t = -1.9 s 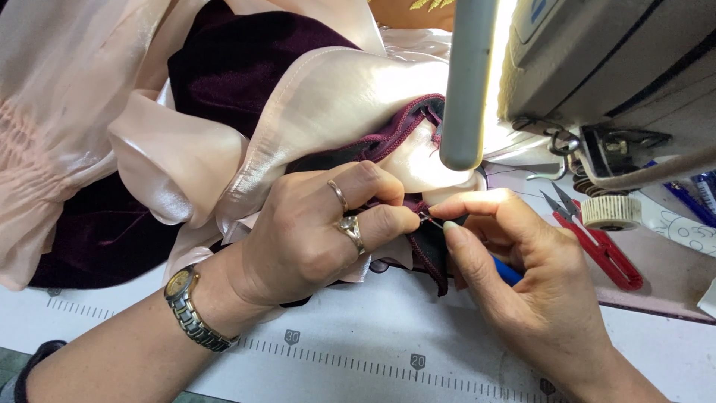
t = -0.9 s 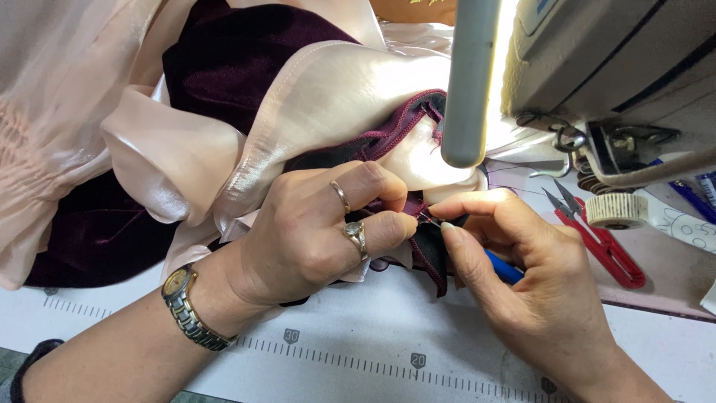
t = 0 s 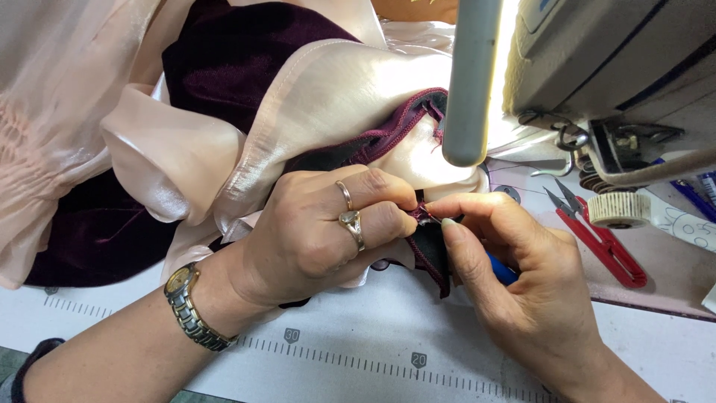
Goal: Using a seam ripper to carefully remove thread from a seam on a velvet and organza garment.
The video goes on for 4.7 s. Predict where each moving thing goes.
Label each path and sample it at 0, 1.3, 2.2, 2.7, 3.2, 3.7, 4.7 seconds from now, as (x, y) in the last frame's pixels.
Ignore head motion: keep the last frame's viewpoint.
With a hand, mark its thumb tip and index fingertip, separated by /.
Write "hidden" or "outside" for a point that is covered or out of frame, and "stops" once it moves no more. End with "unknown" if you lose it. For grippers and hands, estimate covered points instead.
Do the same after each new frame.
blue seam ripper: (491, 262) (477, 241) (487, 228) (489, 227) (491, 227) (499, 225) (485, 230)
left hand: (422, 237)/(399, 228) (416, 211)/(397, 239) (418, 213)/(398, 244) (415, 219)/(395, 239) (409, 218)/(395, 237) (416, 222)/(399, 227) (412, 215)/(401, 228)
right hand: (448, 233)/(431, 214) (439, 231)/(439, 226) (453, 222)/(454, 229) (460, 225)/(459, 228) (459, 223)/(460, 227) (458, 216)/(456, 212) (451, 224)/(437, 208)

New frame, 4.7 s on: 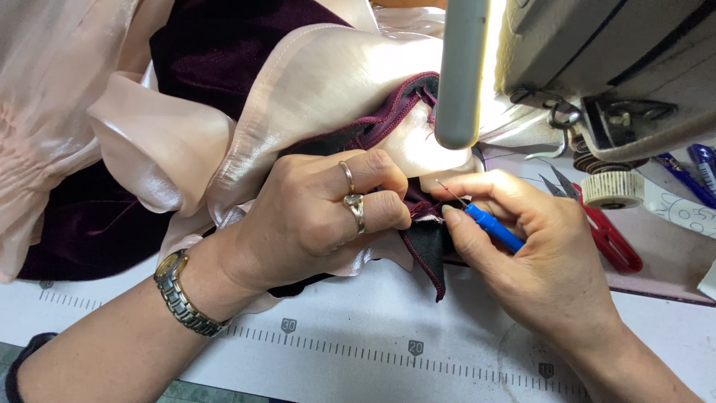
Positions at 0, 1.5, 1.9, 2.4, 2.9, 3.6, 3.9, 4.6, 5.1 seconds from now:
blue seam ripper: (482, 218) (472, 221) (468, 225) (467, 224) (469, 224) (479, 221) (483, 219) (501, 224) (493, 282)
left hand: (408, 203)/(396, 217) (421, 228)/(422, 197) (421, 223)/(424, 201) (410, 210)/(412, 228) (412, 204)/(400, 233) (409, 209)/(392, 238) (408, 207)/(388, 235) (396, 194)/(385, 224) (397, 208)/(391, 225)
right hand: (447, 213)/(433, 197) (443, 216)/(447, 220) (437, 223)/(439, 226) (434, 222)/(439, 226) (436, 223)/(436, 223) (446, 215)/(449, 220) (451, 211)/(443, 212) (466, 231)/(465, 238) (565, 226)/(577, 193)

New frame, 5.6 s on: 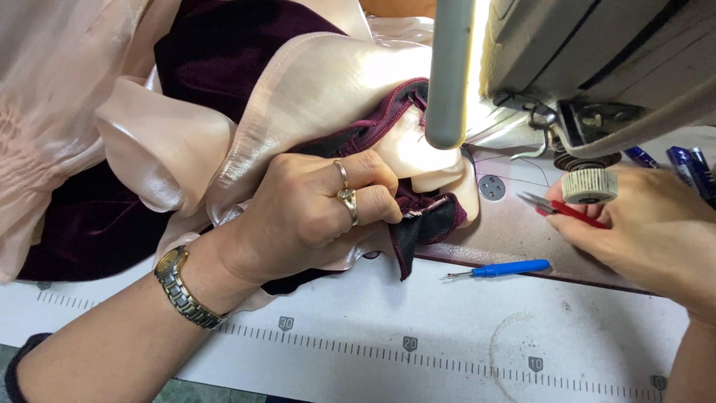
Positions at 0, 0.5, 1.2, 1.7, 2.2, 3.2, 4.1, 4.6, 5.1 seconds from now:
red thread snips: (571, 213) (489, 220) (471, 213) (469, 213) (464, 212) (493, 210) (634, 236) stops
left hand: (392, 202)/(389, 212) (402, 209)/(389, 213) (397, 202)/(384, 216) (398, 205)/(389, 216) (401, 203)/(387, 216) (389, 199)/(386, 216) (408, 219)/(406, 203) (401, 209)/(404, 221) (415, 207)/(402, 217)
right hand: (557, 220)/(550, 212) (475, 233)/(435, 199) (444, 227)/(434, 199) (441, 227)/(431, 204) (439, 229)/(428, 206) (469, 217)/(455, 198) (442, 233)/(443, 222) (426, 228)/(422, 222) (424, 210)/(420, 210)

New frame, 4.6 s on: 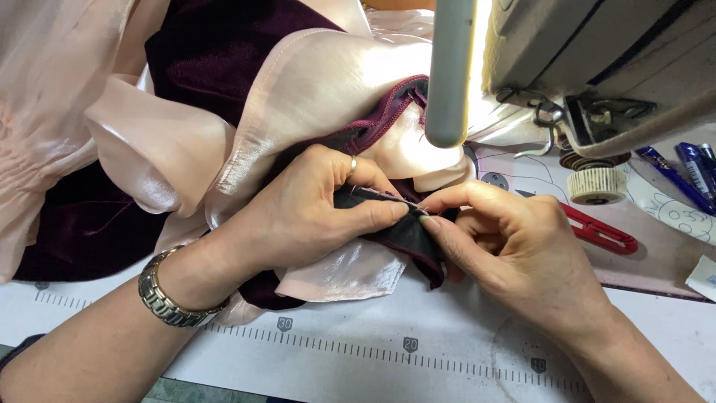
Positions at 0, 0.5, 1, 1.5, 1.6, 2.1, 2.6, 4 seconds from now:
velvet and organza garment: (238, 128) (240, 130) (248, 128) (235, 121) (237, 121) (240, 123) (240, 126) (223, 128)
left hand: (403, 208)/(407, 220) (418, 205)/(404, 215) (388, 203)/(374, 210) (405, 215)/(402, 210) (406, 223)/(407, 212) (401, 197)/(388, 194) (413, 203)/(434, 168) (374, 207)/(369, 203)
right hand: (428, 227)/(424, 220) (427, 207)/(423, 208) (477, 183)/(473, 179) (447, 213)/(437, 187) (449, 208)/(437, 191) (449, 207)/(437, 180) (437, 231)/(416, 176) (463, 236)/(444, 235)

